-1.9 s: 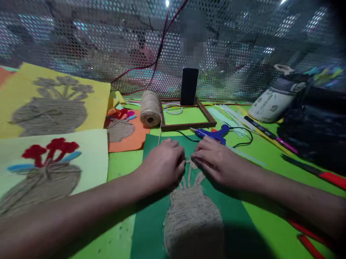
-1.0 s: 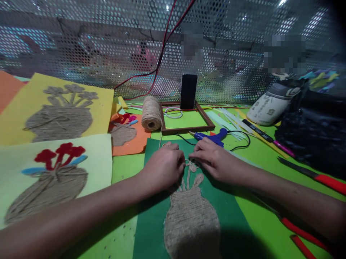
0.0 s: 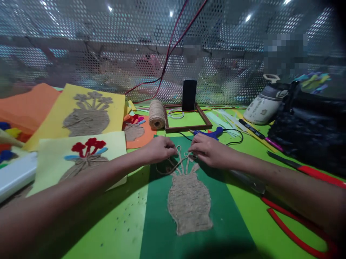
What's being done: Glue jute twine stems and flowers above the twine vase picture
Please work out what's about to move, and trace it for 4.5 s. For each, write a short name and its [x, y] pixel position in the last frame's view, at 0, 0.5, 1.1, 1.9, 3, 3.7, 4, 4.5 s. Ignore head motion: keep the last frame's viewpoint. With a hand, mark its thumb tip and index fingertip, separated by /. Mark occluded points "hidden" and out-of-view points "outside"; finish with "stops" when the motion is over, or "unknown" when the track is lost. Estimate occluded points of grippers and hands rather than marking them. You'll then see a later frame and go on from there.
strand of jute twine: [174, 167] [180, 161] [183, 160] [184, 160] [183, 159] [185, 157] [188, 156] [189, 154]
left hand: [172, 151]/[176, 155] [179, 160]/[174, 164] [182, 166]/[178, 165] [179, 164]/[179, 164] [181, 152]/[181, 156] [185, 149]/[187, 152] [189, 151]/[187, 156] [190, 153]/[191, 153]
right hand: [193, 154]/[189, 155] [215, 157]/[218, 159] [278, 201]/[260, 188] [196, 162]/[188, 161] [194, 161]/[190, 161] [194, 164]/[188, 164] [194, 161]/[190, 163] [198, 143]/[194, 146]

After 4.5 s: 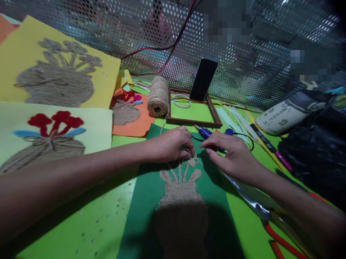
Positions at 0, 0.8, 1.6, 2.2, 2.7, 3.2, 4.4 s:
blue hot glue gun: [211, 135] [211, 135] [211, 135] [221, 134] [242, 142] [228, 151] [215, 155]
strand of jute twine: [190, 157] [185, 153] [184, 169] [182, 168] [184, 166] [184, 165] [185, 168]
left hand: [192, 156]/[193, 157] [185, 152]/[185, 151] [174, 167]/[181, 167] [177, 168]/[176, 171] [182, 165]/[175, 170] [179, 166]/[175, 171] [186, 170]/[181, 173]
right hand: [207, 149]/[201, 151] [258, 172]/[249, 170] [239, 142]/[226, 139] [227, 137]/[220, 131] [240, 158]/[235, 155] [236, 163]/[237, 168] [223, 168]/[224, 172]

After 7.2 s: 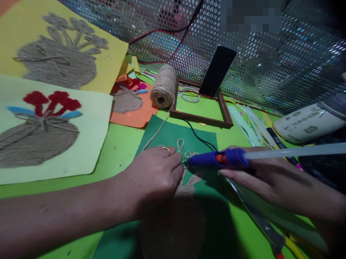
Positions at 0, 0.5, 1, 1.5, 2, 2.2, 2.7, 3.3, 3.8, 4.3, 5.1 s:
blue hot glue gun: [220, 159] [219, 157] [219, 157] [219, 158] [224, 158] [219, 157] [223, 158] [243, 143] [224, 131] stops
left hand: [180, 170]/[175, 176] [180, 170]/[176, 175] [181, 170]/[177, 175] [181, 169]/[176, 176] [181, 170]/[177, 175] [180, 169]/[176, 174] [181, 169]/[176, 175] [178, 172]/[175, 176] [181, 171]/[179, 171] [185, 172]/[176, 175] [184, 168]/[177, 168]
right hand: [223, 173]/[223, 176] [221, 173]/[224, 177] [222, 173]/[224, 177] [223, 173]/[226, 176] [223, 173]/[226, 177] [222, 172]/[227, 178] [226, 173]/[227, 176] [244, 152]/[235, 139] [227, 138]/[218, 126] [227, 148]/[215, 142] [196, 167]/[189, 170]

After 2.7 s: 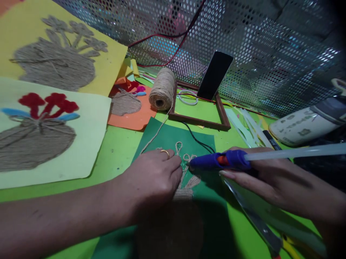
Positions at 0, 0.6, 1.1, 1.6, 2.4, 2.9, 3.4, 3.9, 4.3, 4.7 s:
blue hot glue gun: [221, 160] [240, 146] [222, 134] stops
strand of jute twine: [183, 170] [183, 170] [182, 169] [185, 170] [185, 166] [186, 166] [175, 167] [178, 167] [182, 162] [185, 159]
left hand: [179, 172]/[175, 178] [176, 175]/[174, 179] [180, 174]/[177, 174] [184, 175]/[175, 178] [183, 171]/[176, 171] [186, 168]/[177, 169] [172, 152]/[172, 151] [170, 161]/[162, 168] [176, 151]/[176, 155] [181, 150]/[181, 153]
right hand: [225, 176]/[225, 179] [242, 154]/[233, 142] [225, 140]/[216, 128] [225, 151]/[213, 145] [194, 170]/[187, 173] [194, 174]/[189, 175] [193, 175]/[188, 174] [194, 175]/[187, 174] [193, 176]/[189, 177] [197, 172]/[192, 174]

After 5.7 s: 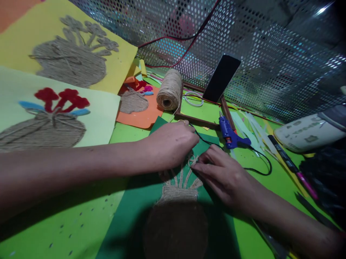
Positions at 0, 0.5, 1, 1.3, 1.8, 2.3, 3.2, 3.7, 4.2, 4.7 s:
strand of jute twine: [192, 157] [195, 162] [195, 158] [193, 158] [190, 159] [189, 161] [188, 159] [187, 158] [185, 159] [187, 161]
left hand: [190, 145]/[187, 150] [192, 156]/[188, 161] [192, 155]/[192, 159] [192, 155]/[194, 155] [184, 157]/[185, 160] [179, 161]/[177, 168] [179, 161]/[180, 167] [181, 160]/[180, 166] [182, 160]/[188, 161] [183, 162]/[183, 167]
right hand: [202, 172]/[194, 174] [203, 174]/[194, 175] [204, 162]/[195, 159] [197, 161]/[193, 162] [197, 162]/[193, 167] [199, 163]/[195, 168] [199, 162]/[196, 167] [199, 162]/[198, 166] [208, 153]/[205, 156] [195, 153]/[195, 159]

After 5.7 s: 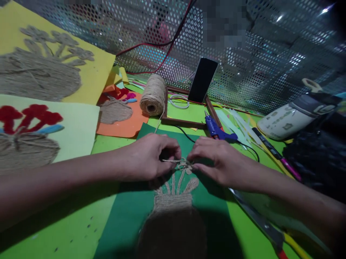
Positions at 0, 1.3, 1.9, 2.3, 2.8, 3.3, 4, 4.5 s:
blue hot glue gun: [216, 130] [216, 130] [216, 130] [216, 130] [216, 130] [214, 133] [236, 122] [236, 178]
strand of jute twine: [174, 160] [176, 168] [177, 166] [178, 165] [180, 167] [179, 163] stops
left hand: [177, 165]/[176, 163] [170, 168]/[176, 172] [169, 169]/[174, 172] [165, 169]/[179, 167] [181, 165]/[176, 166] [179, 161]/[175, 165] [177, 160]/[174, 165] [176, 160]/[175, 165]
right hand: [193, 164]/[189, 165] [188, 169]/[188, 174] [196, 165]/[190, 167] [187, 169]/[185, 170] [185, 169]/[186, 169] [226, 143]/[222, 136] [239, 133]/[232, 120] [245, 200]/[229, 186]

